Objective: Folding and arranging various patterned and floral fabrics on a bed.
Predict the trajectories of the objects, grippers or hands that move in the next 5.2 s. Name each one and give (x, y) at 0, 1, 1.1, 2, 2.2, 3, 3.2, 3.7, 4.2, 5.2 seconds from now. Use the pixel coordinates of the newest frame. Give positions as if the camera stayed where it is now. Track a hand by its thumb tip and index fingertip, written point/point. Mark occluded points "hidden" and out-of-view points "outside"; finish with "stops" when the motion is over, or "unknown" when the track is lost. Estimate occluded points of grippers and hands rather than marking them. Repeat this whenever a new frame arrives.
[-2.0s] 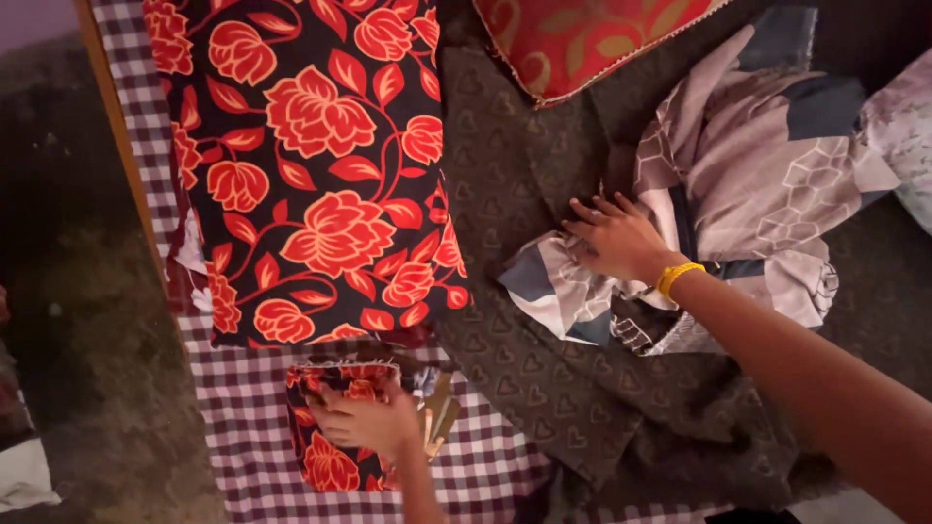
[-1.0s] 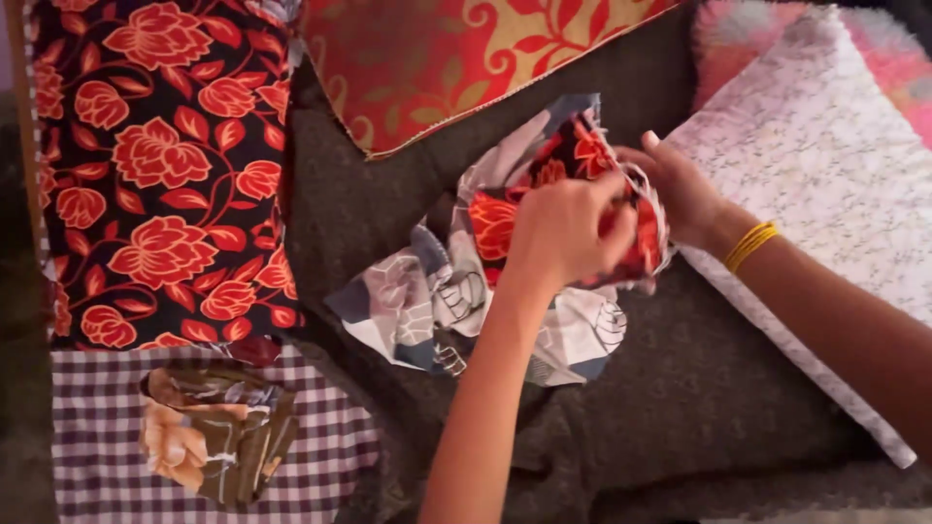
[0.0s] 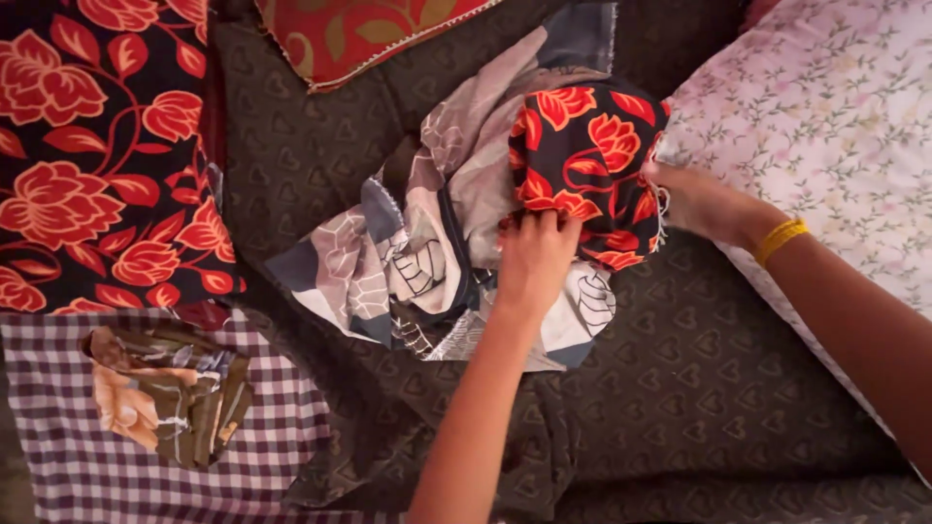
black pillowcase with red flowers: (588, 172) (580, 249) (572, 250) (509, 217) (528, 228) (549, 232) (438, 172) (430, 163) (418, 193) (383, 167)
left hand: (564, 238)/(568, 219) (420, 257)/(423, 251) (442, 285)/(448, 275) (424, 241)/(429, 197) (534, 304)/(583, 272) (442, 253)/(440, 248) (289, 227)/(296, 230) (413, 314)/(401, 308) (522, 324)/(491, 280) (456, 144)/(425, 153)
right hand: (645, 173)/(624, 176) (736, 146)/(725, 142) (749, 141)/(737, 138) (594, 197)/(587, 178) (530, 202)/(525, 164) (626, 175)/(630, 170) (558, 79)/(559, 84) (626, 22)/(636, 28) (581, 126)/(576, 145) (511, 113)/(508, 104)

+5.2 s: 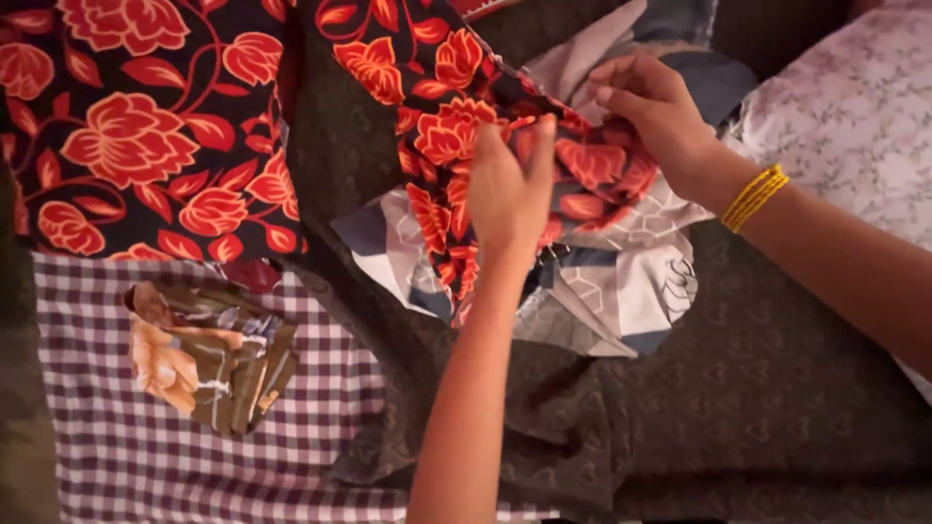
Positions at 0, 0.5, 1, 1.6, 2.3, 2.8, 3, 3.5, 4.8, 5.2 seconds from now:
black pillowcase with red flowers: (463, 138) (460, 140) (477, 143) (492, 193) (541, 47) (552, 33) (540, 42) (528, 7) (519, 10) (530, 42)
red and gold leaf-patterned pillow: (481, 6) (481, 6) (610, 71) (757, 144) (806, 161) (828, 160) (819, 142) (812, 89) (779, 72) (798, 148)
left hand: (548, 117)/(508, 126) (573, 156)/(510, 158) (574, 169)/(516, 162) (515, 163)/(510, 163) (691, 66)/(692, 49) (709, 63)/(696, 23) (714, 39)/outside (694, 28)/outside outside (669, 48)/(628, 13)
right hand: (603, 89)/(600, 80) (558, 33)/(555, 21) unknown

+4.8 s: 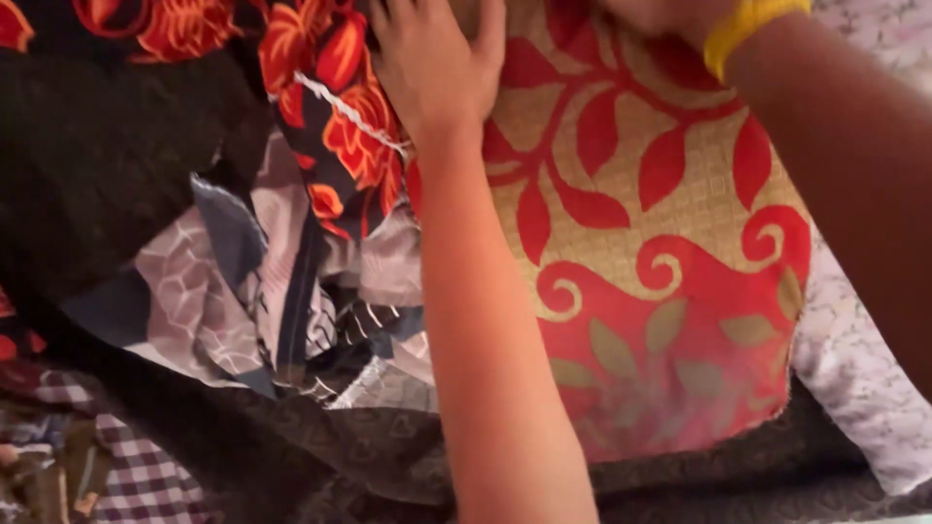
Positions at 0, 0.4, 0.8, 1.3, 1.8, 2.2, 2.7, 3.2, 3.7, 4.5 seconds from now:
black pillowcase with red flowers: (320, 73) (334, 123) (250, 136) (288, 205) (492, 247) (490, 214) (500, 157) (434, 137) (517, 143) (568, 140)
red and gold leaf-patterned pillow: (626, 167) (642, 253) (640, 402) (674, 480) (678, 454) (705, 450) (664, 374) (654, 366) (679, 364) (627, 354)
left hand: outside (508, 108)/(450, 71) (370, 191)/(347, 178) (459, 178)/(465, 182) (837, 265)/(787, 187) (646, 304)/(626, 225) (430, 224)/(403, 189) (396, 157)/(362, 126) (423, 227)/(388, 180) (374, 198)/(358, 162)

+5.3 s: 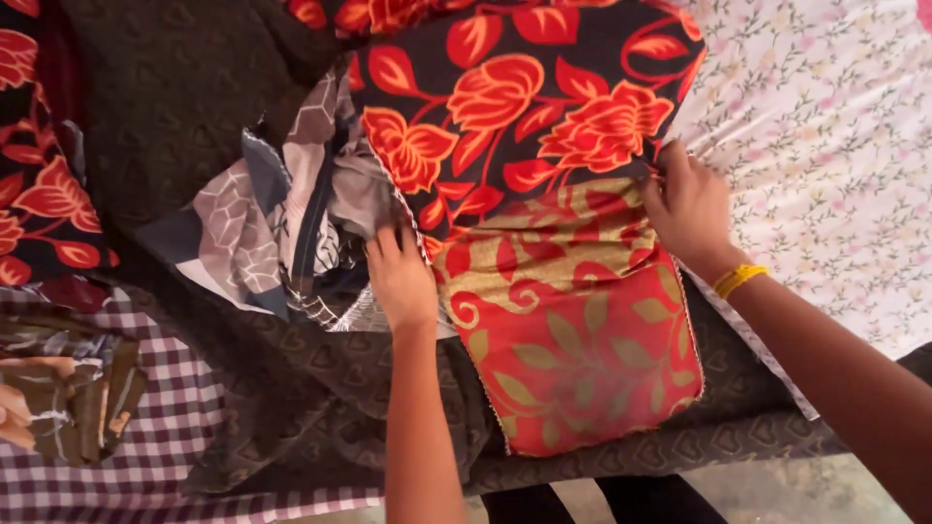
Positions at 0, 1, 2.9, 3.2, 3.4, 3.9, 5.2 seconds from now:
black pillowcase with red flowers: (517, 116) (533, 152) (390, 83) (437, 100) (417, 83) (430, 57) (231, 120)
red and gold leaf-patterned pillow: (561, 291) (580, 325) (653, 201) (694, 243) (658, 210) (707, 176) (471, 201)
left hand: (416, 253)/(403, 224) (460, 279)/(458, 264) outside (651, 52)/(633, 36) (560, 44)/(531, 47) (457, 122)/(351, 79) (320, 152)/(291, 107)
right hand: (650, 174)/(663, 162) (651, 216)/(665, 190) (565, 117)/(592, 15) (626, 67)/(646, 55) (617, 38)/(651, 55) (479, 164)/(443, 151) (430, 115)/(469, 53)

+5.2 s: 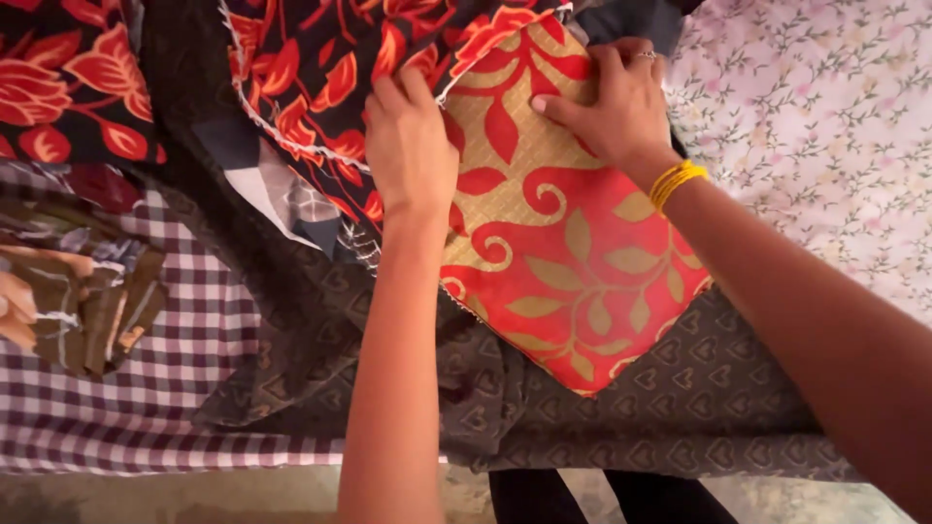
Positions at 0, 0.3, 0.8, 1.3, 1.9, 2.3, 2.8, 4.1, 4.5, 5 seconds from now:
black pillowcase with red flowers: (342, 80) (365, 82) (418, 119) (424, 138) (452, 148) (439, 168) (455, 190) (394, 106) (295, 363) hidden
red and gold leaf-patterned pillow: (561, 204) (556, 211) (588, 254) (624, 275) (609, 296) (569, 297) (570, 295) (581, 353) (537, 98) hidden
left hand: (422, 128)/(408, 76) (415, 161)/(397, 120) (503, 253)/(471, 223) (579, 81)/(576, 54) (561, 216)/(556, 198) (416, 321)/(407, 298) (421, 282)/(414, 254) (341, 320)/(351, 318) outside unknown
right hand: (540, 108)/(595, 48) (540, 117)/(583, 41) (558, 136)/(597, 70) (611, 178)/(615, 129) (625, 164)/(631, 149) (614, 169)/(626, 172) (631, 149)/(630, 132) (666, 158)/(627, 183) outside unknown

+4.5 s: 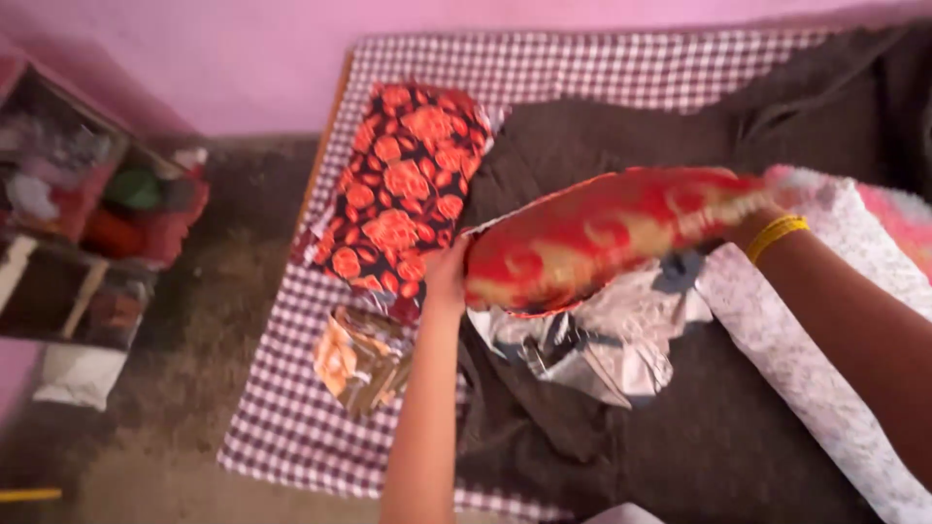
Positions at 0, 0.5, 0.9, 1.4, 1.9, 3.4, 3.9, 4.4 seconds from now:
black pillowcase with red flowers: (517, 313) (537, 246) (569, 240) (541, 320) (556, 321) (564, 309) (577, 262) (594, 278)
red and gold leaf-patterned pillow: (604, 233) (552, 162) (580, 151) (577, 234) (595, 228) (591, 233) (613, 161) (640, 203)
left hand: (463, 237)/(471, 237) (416, 123)/(400, 131) (406, 94)/(391, 96) (461, 207)/(454, 202) (487, 208)/(476, 202) (492, 243)/(488, 191) (496, 179)/(493, 162) (532, 182)/(537, 173)
right hand: (687, 172)/(665, 180) (727, 84)/(714, 69) (735, 3)/(726, 31) (710, 168)/(718, 173) (727, 176)/(711, 166) (676, 283)/(654, 196) (727, 166)/(730, 137) (762, 202)/(757, 175)

